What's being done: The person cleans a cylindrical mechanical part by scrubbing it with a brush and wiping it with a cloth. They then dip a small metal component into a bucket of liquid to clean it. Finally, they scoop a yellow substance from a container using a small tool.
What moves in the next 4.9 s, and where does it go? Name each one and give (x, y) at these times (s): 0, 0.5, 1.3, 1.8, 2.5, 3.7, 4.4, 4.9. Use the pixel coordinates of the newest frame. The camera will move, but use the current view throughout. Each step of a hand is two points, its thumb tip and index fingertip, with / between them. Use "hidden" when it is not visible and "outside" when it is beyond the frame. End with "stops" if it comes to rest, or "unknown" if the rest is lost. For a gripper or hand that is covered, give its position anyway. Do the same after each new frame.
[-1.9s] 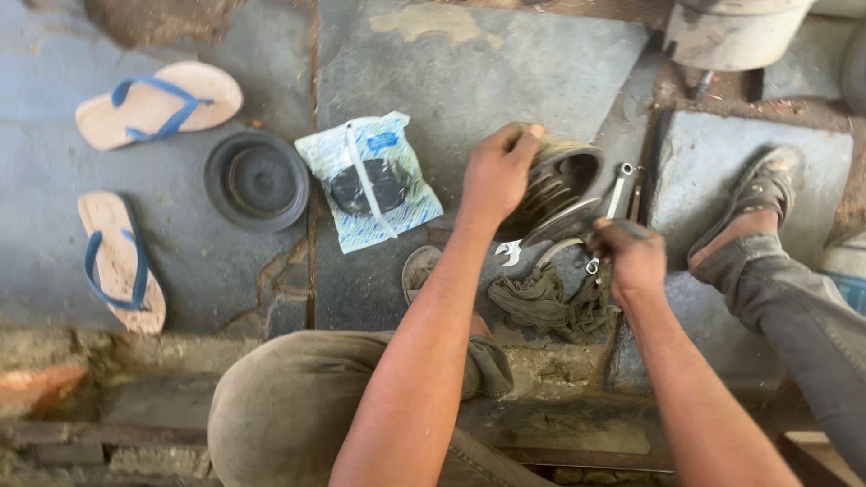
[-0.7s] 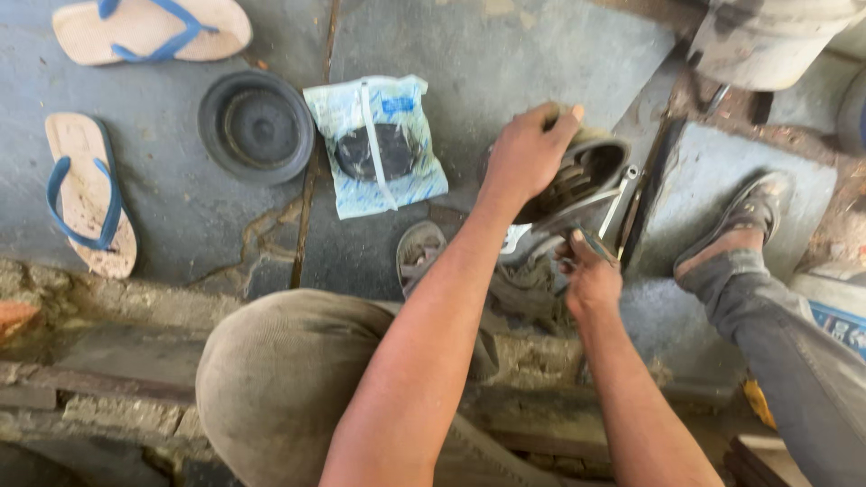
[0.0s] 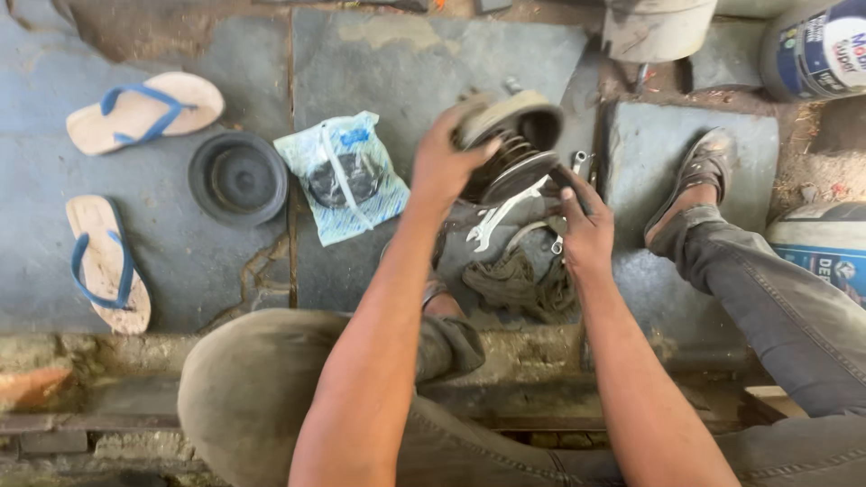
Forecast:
round metal housing with spring and disc: (511, 146) (505, 161) (498, 155) (499, 154) (500, 150) (477, 156) (515, 172) (513, 163)
left hand: (496, 150)/(482, 106) (502, 126)/(477, 130) (477, 108)/(472, 105) (480, 106)/(474, 102) (477, 103)/(470, 101) (468, 105)/(466, 110) (527, 171)/(512, 151) (523, 140)/(495, 113)
right hand: (564, 197)/(559, 179) (559, 184)/(554, 160) (557, 187)/(548, 163) (553, 199)/(554, 165) (546, 204)/(548, 176) (516, 132)/(494, 157) (531, 188)/(509, 185) (527, 195)/(526, 182)

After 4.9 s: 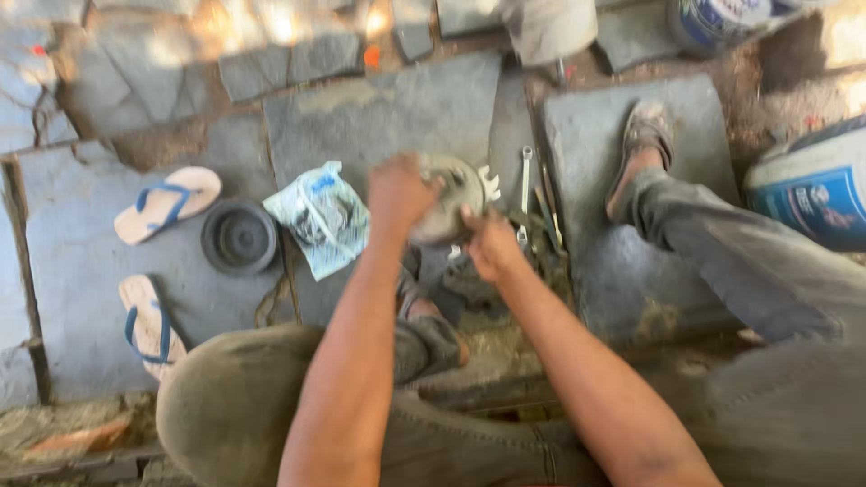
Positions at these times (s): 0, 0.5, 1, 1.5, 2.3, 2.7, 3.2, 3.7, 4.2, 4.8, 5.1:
round metal housing with spring and disc: (447, 199) (512, 238) (518, 263) (482, 247) (454, 187) (478, 231) (518, 224) (542, 203) (449, 262) (446, 116) (423, 114)
dirty olive rag: (471, 284) (471, 284) (471, 284) (471, 284) (630, 139) (478, 209) (587, 282) (629, 253) (381, 474) (449, 300) (433, 291)
left hand: (444, 179)/(418, 164) (399, 188)/(408, 195) (425, 217)/(474, 214) (386, 221)/(420, 194) (407, 182)/(396, 139) (438, 214)/(428, 154) (463, 192)/(470, 150) (368, 184)/(433, 130) (350, 168)/(449, 122) (376, 150)/(403, 104) (322, 165)/(374, 95)
right hand: (465, 221)/(468, 213) (529, 283)/(523, 251) (565, 399)/(532, 386) (557, 230)/(557, 214) (639, 127)/(666, 73) (482, 157)/(460, 105) (568, 148)/(614, 115) (635, 119)/(607, 80) (404, 242)/(352, 222) (493, 202)/(528, 159) (425, 279)/(457, 219)

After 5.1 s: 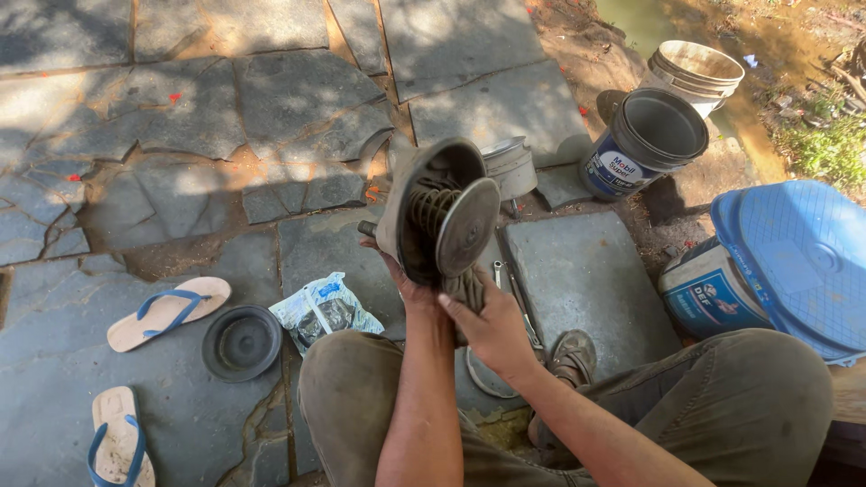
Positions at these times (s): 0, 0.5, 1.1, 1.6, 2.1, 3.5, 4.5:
round metal housing with spring and disc: (433, 212) (449, 230) (461, 198) (416, 229) (373, 244) (456, 271) (469, 263)
dirty olive rag: (463, 289) (501, 346) (436, 251) (556, 231) (499, 410) (491, 400) (491, 400)
large open-ended wrench: hidden hidden hidden hidden (469, 295) (534, 245) (599, 316)
left hand: (364, 246)/(403, 203) (410, 238)/(430, 211) (401, 269)/(427, 237) (404, 243)/(423, 223) (380, 255)/(399, 237) (418, 276)/(443, 261) (439, 257)/(474, 240)
right hand: (447, 302)/(463, 266) (534, 389)/(526, 373) (420, 311)/(431, 264) (551, 248)/(563, 228) (478, 401)/(494, 381) (540, 275)/(529, 261) (613, 377)/(616, 332)

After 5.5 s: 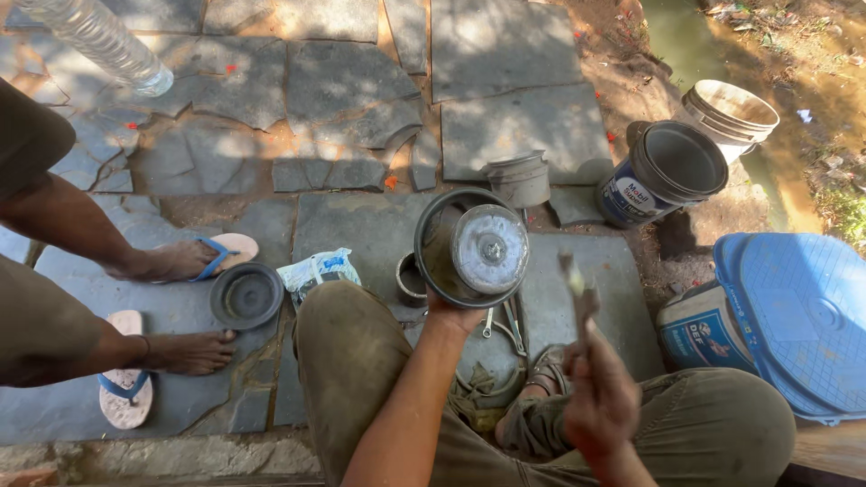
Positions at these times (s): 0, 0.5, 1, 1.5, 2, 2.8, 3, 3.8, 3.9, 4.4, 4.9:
round metal housing with spring and disc: (471, 248) (472, 255) (470, 254) (471, 249) (470, 251) (468, 259) (468, 257) (396, 290) (378, 298) (407, 329) (457, 295)
large open-ended wrench: (580, 308) (538, 285) (530, 287) (570, 298) (552, 293) (532, 288) (514, 299) (480, 376) (464, 399) stops
flat dark metal blade: (521, 328) (521, 328) (521, 328) (521, 328) (521, 328) (521, 328) (521, 328) (521, 328) (521, 328) (522, 321) (572, 233)
left hand: (438, 248)/(469, 230) (438, 247)/(469, 229) (436, 250)/(467, 233) (435, 253)/(466, 236) (434, 252)/(463, 235) (430, 257)/(461, 240) (427, 255)/(457, 238) (391, 294)/(418, 277) (391, 308)/(417, 292) (402, 315)/(426, 306) (431, 284)/(462, 275)
right hand: (581, 356)/(586, 323) (560, 340)/(557, 309) (545, 334)/(542, 309) (569, 349)/(574, 316) (560, 336)/(561, 308) (550, 329)/(546, 309) (525, 337)/(519, 315) (501, 388)/(495, 381) (495, 368)/(501, 366) (522, 305)/(522, 306) (535, 257)/(543, 250)

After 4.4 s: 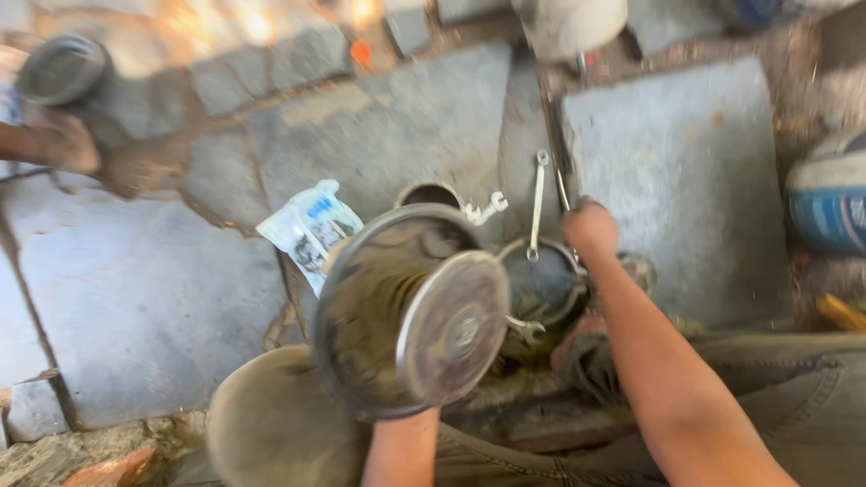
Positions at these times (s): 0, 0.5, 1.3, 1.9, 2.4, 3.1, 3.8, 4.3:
round metal housing with spring and disc: (410, 311) (460, 301) (431, 398) (423, 339) (428, 368) (448, 340) (452, 368) (471, 334)
flat dark metal blade: (574, 241) (672, 305) (566, 463) (659, 438) (569, 417) (568, 457) outside (761, 428)
left hand: (399, 293)/(431, 271) (416, 290)/(463, 268) (384, 361)/(477, 379) (377, 326)/(448, 303) (368, 347)/(439, 329) (393, 312)/(460, 289) (397, 338)/(461, 348) (419, 314)/(473, 303)
right hand: (574, 209)/(575, 209) (584, 318)/(602, 294) (547, 411)/(553, 400) (573, 407)/(592, 386) (559, 387)/(578, 373) (533, 415)/(545, 410) (536, 453)/(551, 418) (566, 421)/(589, 388)

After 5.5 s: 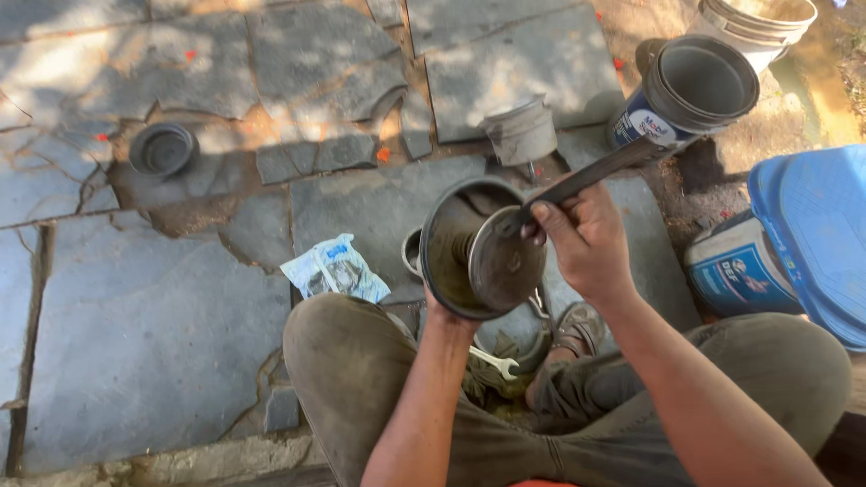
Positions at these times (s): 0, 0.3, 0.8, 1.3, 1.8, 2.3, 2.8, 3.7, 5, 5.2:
round metal housing with spring and disc: (480, 248) (476, 261) (475, 257) (464, 256) (465, 263) (465, 268) (498, 264) (499, 291) (496, 276) (494, 272)
flat dark metal blade: (589, 177) (582, 209) (560, 224) (578, 218) (592, 203) (582, 205) (567, 253) (708, 221) (601, 225) (600, 218)
left hand: (442, 253)/(467, 239) (444, 249)/(470, 238) (439, 251)/(469, 232) (433, 251)/(466, 228) (431, 250)/(463, 226) (430, 254)/(463, 229) (451, 252)/(477, 222) (449, 250)/(475, 244) (457, 246)/(491, 236) (459, 243)/(494, 232)
right hand: (531, 233)/(525, 232) (524, 233)/(522, 235) (539, 217)/(539, 216) (552, 221)/(556, 208) (552, 215)/(554, 212) (550, 203)/(552, 205) (544, 254)/(529, 250) (643, 237)/(651, 227) (540, 251)/(533, 253) (524, 261)/(524, 258)

